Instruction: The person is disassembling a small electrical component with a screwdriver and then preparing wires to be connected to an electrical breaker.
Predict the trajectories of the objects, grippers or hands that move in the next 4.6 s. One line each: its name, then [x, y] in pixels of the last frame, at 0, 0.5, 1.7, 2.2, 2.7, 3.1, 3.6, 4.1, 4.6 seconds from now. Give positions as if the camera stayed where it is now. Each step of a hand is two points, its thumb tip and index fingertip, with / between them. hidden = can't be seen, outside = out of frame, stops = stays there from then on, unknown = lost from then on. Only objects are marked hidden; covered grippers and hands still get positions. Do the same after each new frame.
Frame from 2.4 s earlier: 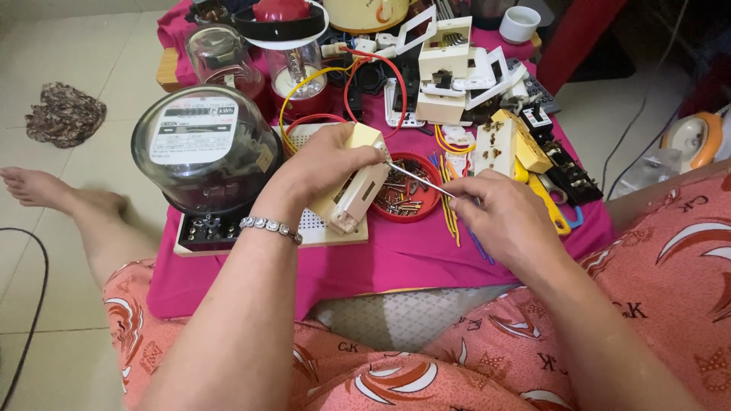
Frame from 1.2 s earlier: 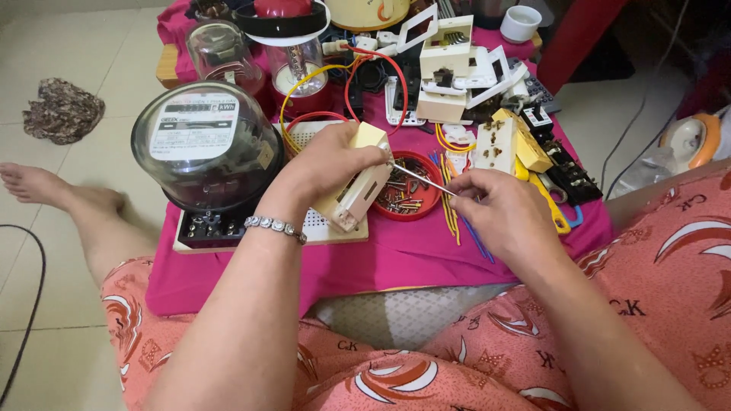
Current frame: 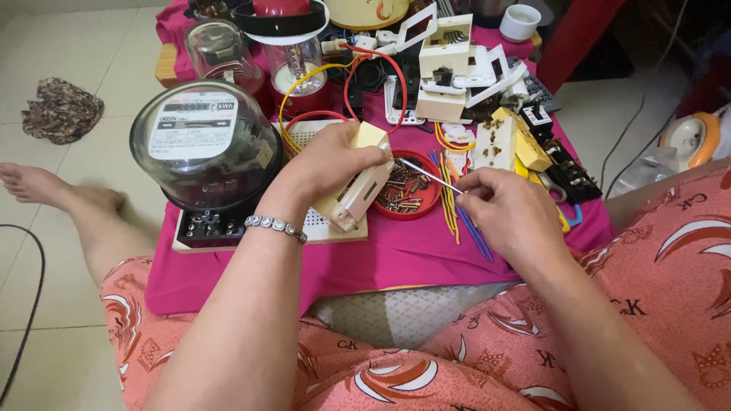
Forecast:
red-handled screwdriver: [465, 195] [457, 198] [454, 183] [431, 201] [423, 207] [425, 212] [426, 213] [426, 211] [457, 196]
cream plastic mounting box: [351, 176] [343, 161] [358, 126] [357, 130] [351, 134] [350, 131] [348, 134] [356, 134] [426, 83]
white switch faceplate: [365, 187] [370, 167] [417, 111] [371, 137] [362, 142] [364, 145] [359, 148] [368, 147] [429, 104]
left hand: [380, 161]/[373, 153] [369, 128]/[364, 125] [316, 82]/[335, 91] [316, 86]/[342, 99] [314, 100]/[308, 104] [312, 95]/[307, 105] [296, 92]/[306, 106] [306, 83]/[321, 103] [303, 89]/[325, 99]
right hand: [467, 205]/[458, 197] [459, 201]/[451, 189] [441, 130]/[439, 133] [412, 141]/[404, 149] [407, 128]/[389, 149] [376, 168]/[380, 154] [375, 162]/[386, 148] [381, 168]/[384, 155] [438, 119]/[438, 124]

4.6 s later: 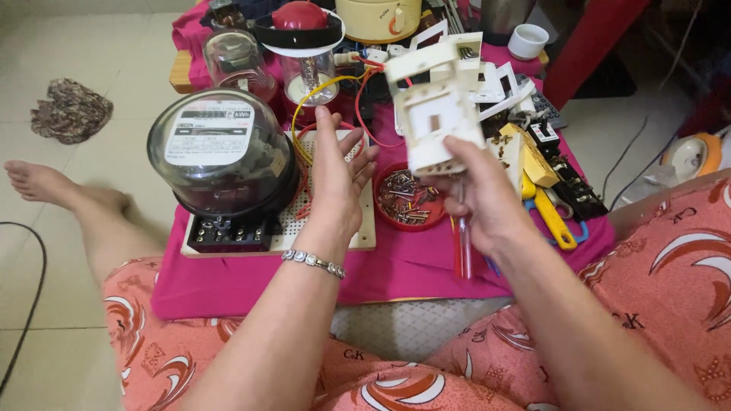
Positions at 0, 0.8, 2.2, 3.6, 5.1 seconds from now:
red-handled screwdriver: [461, 211] [494, 160] [459, 203] [458, 187] [438, 199]
cream plastic mounting box: [434, 105] [508, 58] [463, 44] stops
white switch faceplate: [436, 123] [496, 108] [451, 71] stops
white two-pin plug with red wires: [347, 58] [347, 58] [366, 76] [448, 129] [388, 172]
white connector with red and yellow wires: [376, 57] [376, 57] [381, 72] [393, 95] [393, 95]
left hand: [318, 108]/[336, 117] [375, 127]/[364, 113] [386, 154]/[402, 140] [351, 198]/[363, 165] [389, 184]/[380, 169]
right hand: [445, 138]/[443, 142] [521, 71]/[496, 82] [442, 123]/[433, 133] [426, 141]/[437, 137] [419, 168]/[412, 165]

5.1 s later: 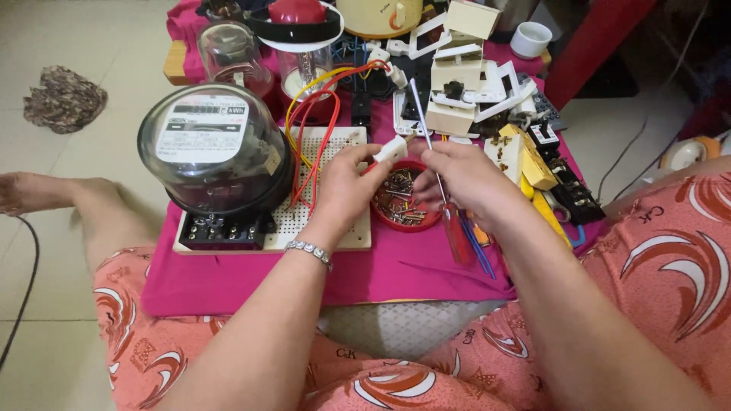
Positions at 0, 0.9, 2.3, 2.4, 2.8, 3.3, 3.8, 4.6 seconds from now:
red-handled screwdriver: [440, 183] [457, 206] [457, 209] [460, 217] [452, 208] [452, 217] stops
white two-pin plug with red wires: [391, 151] [371, 133] [378, 141] [371, 135] [375, 133] [375, 138] [374, 137] [381, 139]
left hand: [391, 166]/[382, 150] [369, 146]/[364, 136] [377, 159]/[376, 131] [371, 155]/[369, 125] [379, 146]/[373, 121] [375, 153]/[368, 136] [374, 151]/[365, 137] [377, 154]/[375, 139]
right hand: [422, 150]/[415, 148] [451, 210]/[448, 184] [465, 220]/[454, 202] [468, 227]/[453, 208] [462, 216]/[450, 195] [447, 227]/[441, 196] [450, 229]/[443, 199] [450, 213]/[440, 202]

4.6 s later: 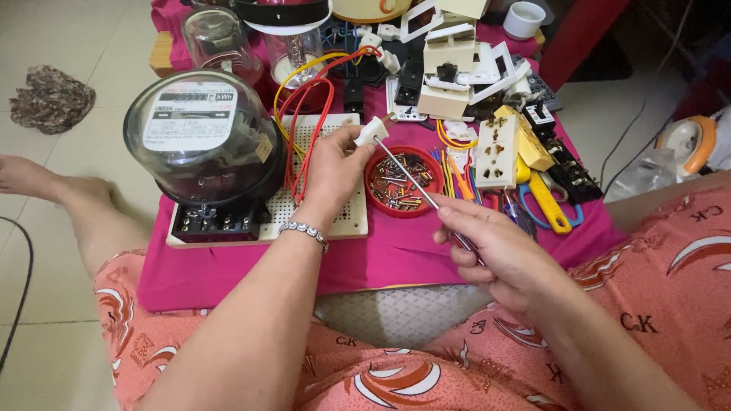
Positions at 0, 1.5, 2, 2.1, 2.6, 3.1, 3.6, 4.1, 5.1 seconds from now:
red-handled screwdriver: [442, 213] [450, 209] [449, 224] [444, 230] [448, 240] [452, 245] [444, 254] [445, 260] [436, 274]
white two-pin plug with red wires: [372, 132] [373, 136] [381, 142] [381, 146] [380, 164] [383, 168] [386, 170] [389, 176] [391, 178]
left hand: [369, 149]/[367, 132] [368, 152]/[368, 135] [376, 159]/[377, 140] [376, 163]/[379, 144] [377, 182]/[376, 163] [379, 185]/[378, 170] [383, 190]/[379, 175] [383, 194]/[383, 179] [387, 196]/[384, 178]
right hand: [444, 206]/[434, 196] [460, 211]/[446, 210] [454, 219]/[443, 230] [448, 231]/[441, 237] [437, 233]/[431, 241] [433, 231]/[437, 226] [424, 228]/[424, 231] [421, 218]/[412, 229] [404, 221]/[406, 224]

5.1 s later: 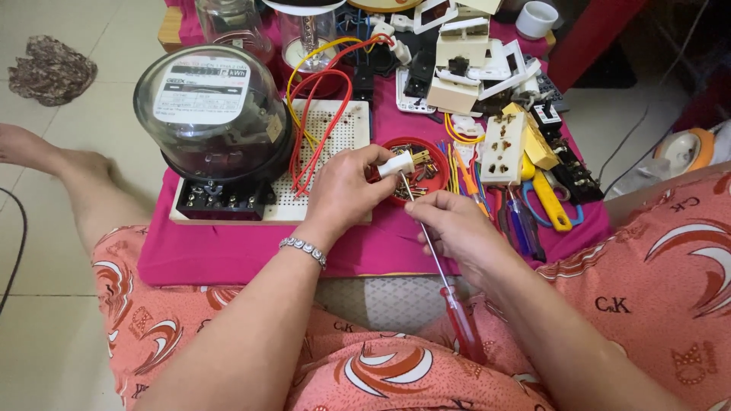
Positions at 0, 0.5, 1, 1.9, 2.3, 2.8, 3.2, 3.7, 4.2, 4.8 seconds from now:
red-handled screwdriver: [437, 261] [435, 263] [432, 262] [434, 265] [444, 266] [443, 267] [444, 268] [455, 262] [453, 262] [469, 259]
white two-pin plug with red wires: [397, 164] [398, 165] [399, 167] [401, 165] [404, 167] [406, 171] [405, 161] [412, 171] [412, 173] [404, 160]
left hand: [392, 182]/[390, 164] [396, 183]/[391, 164] [395, 185]/[393, 163] [393, 182]/[394, 163] [393, 182]/[402, 161] [388, 174]/[403, 164] [395, 177]/[400, 154] [399, 186]/[406, 166] [400, 191]/[405, 170] [401, 181]/[403, 146]
right hand: [409, 207]/[410, 212] [411, 200]/[404, 205] [408, 196]/[404, 202] [407, 192]/[407, 195] [419, 194]/[421, 198] [421, 196]/[421, 200] [421, 196]/[420, 199] [417, 187]/[423, 190] [414, 185]/[429, 189] [439, 191]/[447, 197]

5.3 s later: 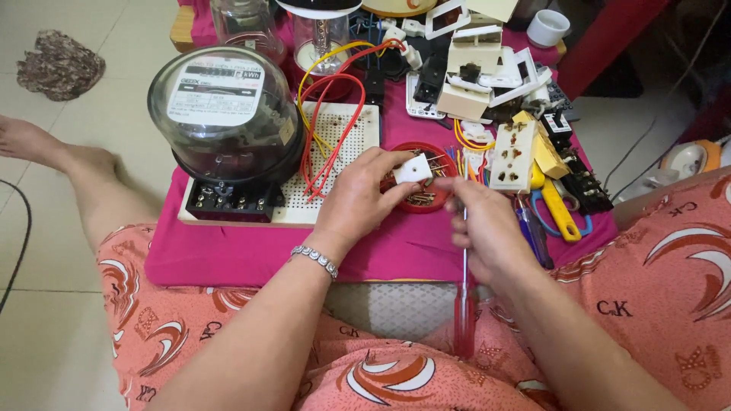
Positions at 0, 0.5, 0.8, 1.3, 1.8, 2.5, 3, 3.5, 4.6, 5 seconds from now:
red-handled screwdriver: [465, 256] [458, 245] [458, 239] [457, 240] [451, 244] [453, 245] stops
white two-pin plug with red wires: [413, 170] [414, 175] [426, 181] [427, 172] [409, 168] [422, 178] [423, 180] [425, 166] [412, 158] [408, 158]
left hand: [414, 188]/[411, 156] [413, 195]/[412, 163] [426, 199]/[426, 166] [429, 181]/[426, 156] [394, 143]/[400, 155] [406, 160]/[405, 190] [412, 162]/[410, 182] [435, 179]/[419, 166] [414, 176]/[410, 165] [409, 176]/[403, 167]
right hand: [459, 178]/[435, 183] [440, 156]/[435, 177] [449, 151]/[441, 175] [455, 150]/[439, 180] [470, 137]/[431, 174] [440, 192]/[442, 186] [440, 185]/[446, 185] [431, 171]/[439, 180] stops

